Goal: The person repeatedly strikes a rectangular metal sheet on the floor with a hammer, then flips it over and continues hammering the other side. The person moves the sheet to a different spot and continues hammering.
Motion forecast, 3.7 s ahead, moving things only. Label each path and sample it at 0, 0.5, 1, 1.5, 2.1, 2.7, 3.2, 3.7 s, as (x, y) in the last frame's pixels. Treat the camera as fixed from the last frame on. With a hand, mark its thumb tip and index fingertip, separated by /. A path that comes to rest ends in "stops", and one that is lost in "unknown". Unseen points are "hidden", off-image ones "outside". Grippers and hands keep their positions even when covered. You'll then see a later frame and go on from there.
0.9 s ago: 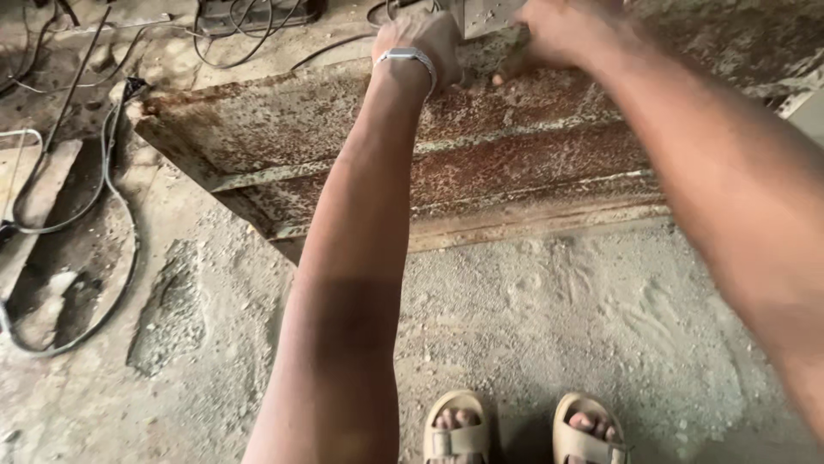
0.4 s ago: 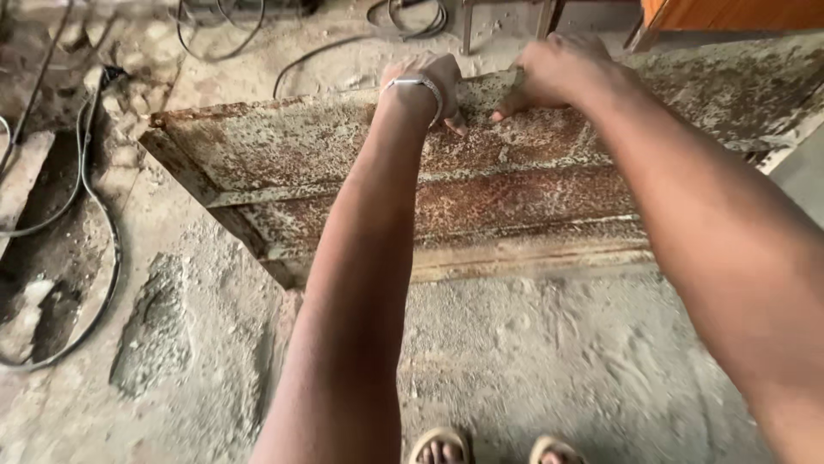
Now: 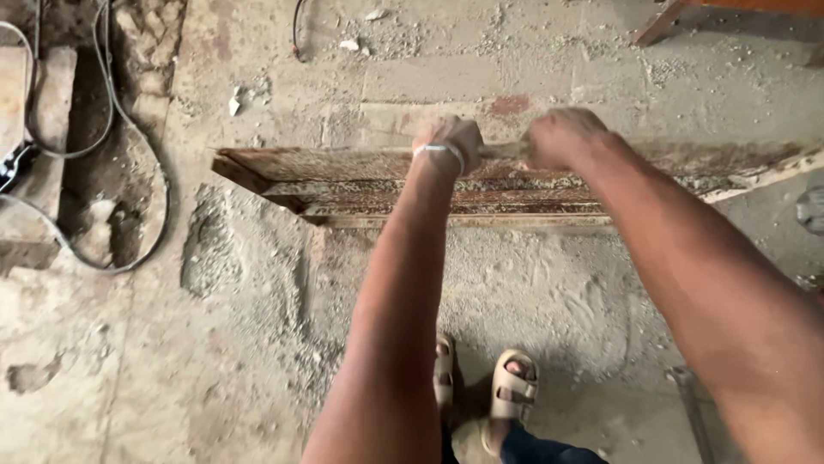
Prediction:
large rusty rectangular metal sheet: (496, 184) (442, 155) (381, 167) (338, 242) (323, 313) outside outside outside
left hand: (485, 158)/(466, 156) (420, 143)/(411, 148) (372, 174)/(371, 180) (342, 254)/(343, 259) (338, 346)/(338, 347) outside outside outside
right hand: (538, 164)/(544, 161) (467, 139)/(465, 133) (414, 151)/(416, 148) (370, 207)/(363, 214) (341, 276)/(339, 283) (350, 450)/(348, 459) outside outside

